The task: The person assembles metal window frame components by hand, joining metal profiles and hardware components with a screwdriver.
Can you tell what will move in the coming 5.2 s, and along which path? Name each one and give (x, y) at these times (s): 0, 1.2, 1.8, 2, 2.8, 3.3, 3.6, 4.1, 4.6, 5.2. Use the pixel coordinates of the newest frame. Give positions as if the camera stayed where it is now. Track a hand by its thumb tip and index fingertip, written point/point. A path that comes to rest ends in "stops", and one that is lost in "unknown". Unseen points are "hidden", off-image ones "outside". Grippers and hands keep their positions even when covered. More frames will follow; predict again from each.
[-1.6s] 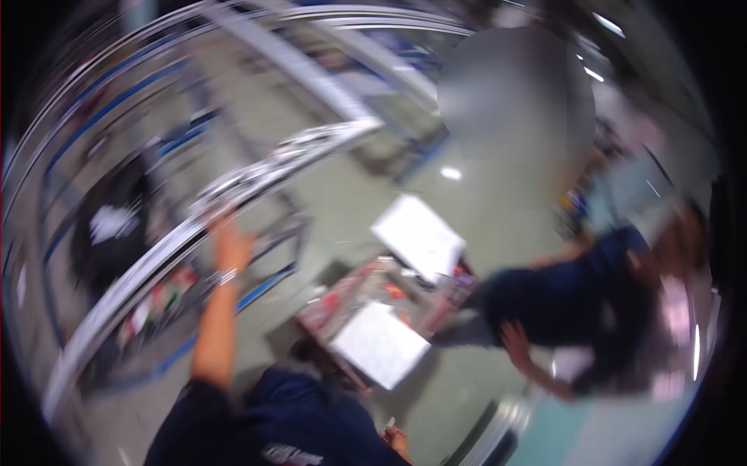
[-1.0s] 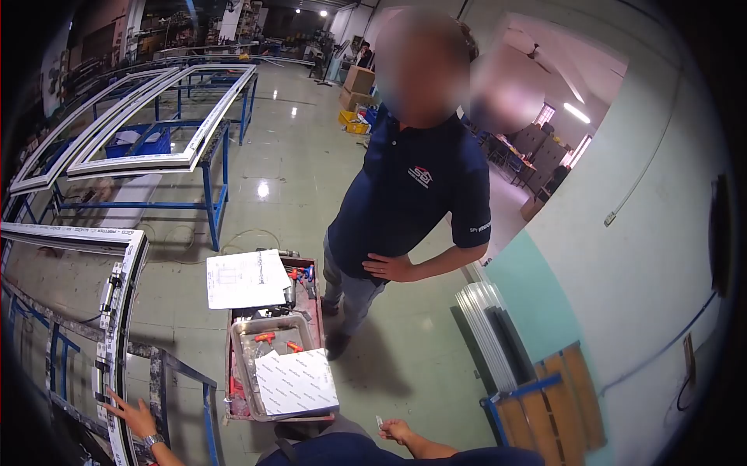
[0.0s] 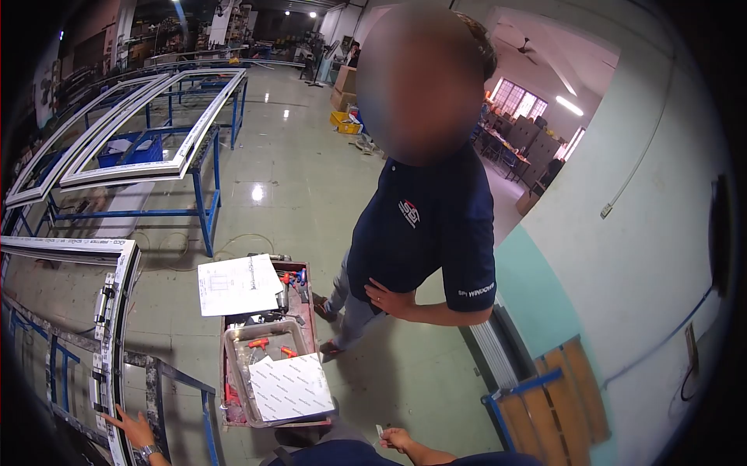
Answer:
left hand: (140, 412)/(115, 401) (141, 413)/(126, 414) (141, 414)/(123, 416) (141, 413)/(122, 416) (140, 420)/(123, 413) (139, 419)/(122, 412) (126, 414)/(110, 408) (103, 422)/(93, 420) (101, 420)/(93, 420) unknown

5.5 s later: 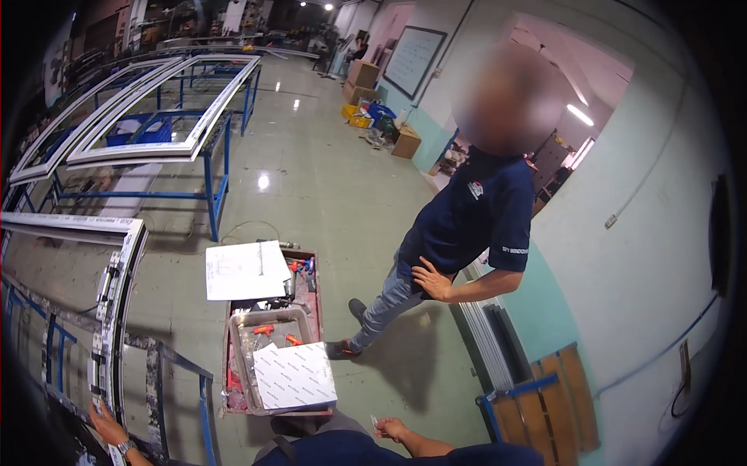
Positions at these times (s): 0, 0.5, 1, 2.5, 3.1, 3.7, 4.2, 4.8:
small flat metal strip: (375, 421) (373, 423) (374, 418) (373, 419) (375, 419) (379, 415) (299, 382) (199, 424)
left hand: (99, 402)/(89, 401) (101, 404)/(91, 404) (102, 404)/(90, 404) (102, 404)/(90, 403) (102, 405)/(90, 403) (108, 408)/(93, 404) (108, 408)/(91, 403) (181, 434)/(171, 415)
right hand: (375, 425)/(374, 424) (376, 425)/(375, 425) (376, 423)/(375, 422) (375, 423)/(376, 422) (376, 423)/(377, 422) (382, 420)/(384, 418) (304, 387)/(306, 385) (214, 422)/(212, 419)

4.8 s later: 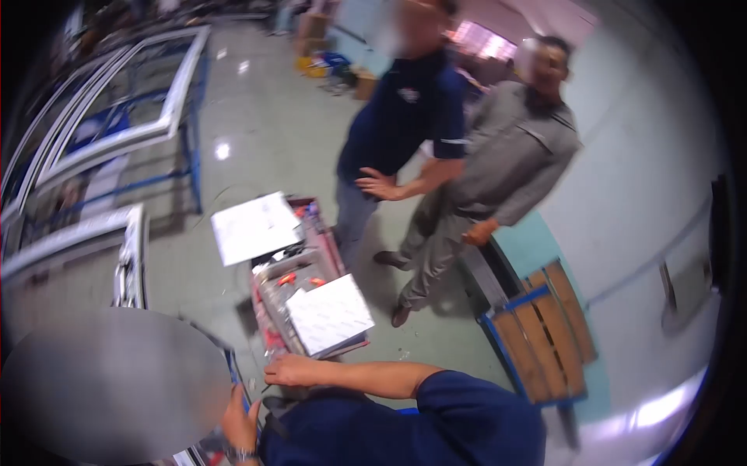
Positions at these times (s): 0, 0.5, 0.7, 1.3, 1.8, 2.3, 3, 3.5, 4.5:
small flat metal strip: (266, 387) hidden hidden hidden hidden hidden (251, 408) (274, 379) (333, 313)
left hand: (256, 404)/(241, 389) (216, 439)/(212, 441) (215, 457)/(212, 457) (209, 461)/(208, 457) (209, 461)/(207, 458) (218, 451)/(213, 449) (250, 418)/(243, 417) (164, 370)/(130, 359) (138, 389)/(126, 390)
right hand: (280, 379)/(277, 376) (168, 400)/(160, 411) (152, 416)/(159, 411) (162, 416)/(147, 402) (162, 421)/(148, 405) (213, 433)/(204, 423) (259, 410)/(258, 402) (283, 381)/(284, 376) (339, 318)/(337, 320)

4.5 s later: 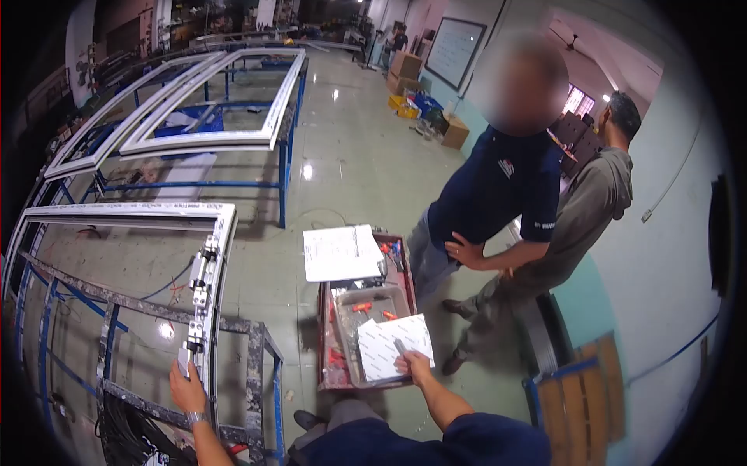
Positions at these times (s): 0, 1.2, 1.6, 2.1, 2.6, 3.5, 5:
small flat metal strip: (400, 348) (411, 366) (448, 344) (445, 340) (434, 331) (434, 327) (429, 335)
left hand: (189, 365)/(173, 361) (287, 396)/(283, 387) (407, 353)/(407, 347) (429, 334)/(418, 312) (423, 324)/(415, 313) (419, 331)/(418, 327) (412, 334)/(411, 330)
right hand: (405, 353)/(402, 355) (418, 368)/(413, 372) (451, 349)/(449, 353) (451, 343)/(448, 345) (441, 334)/(438, 337) (437, 331)/(439, 334) (433, 337)/(432, 339)

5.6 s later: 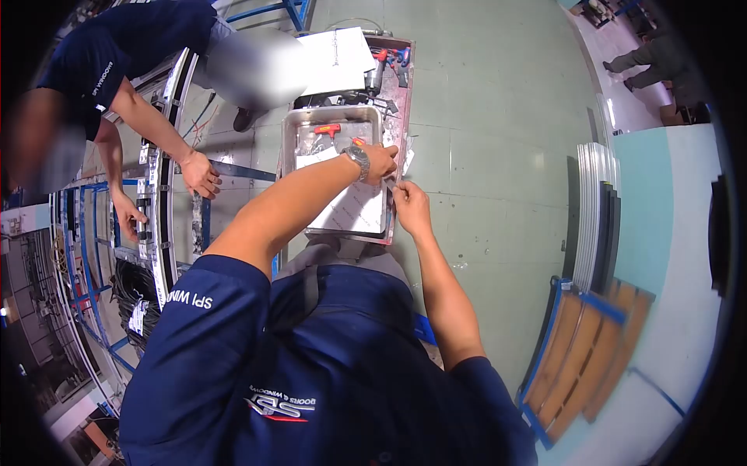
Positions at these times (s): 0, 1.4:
small flat metal strip: (393, 183) (382, 224)
left hand: (374, 179)/(383, 175) (384, 193)/(388, 192)
right hand: (396, 189)/(398, 188) (385, 229)/(389, 235)

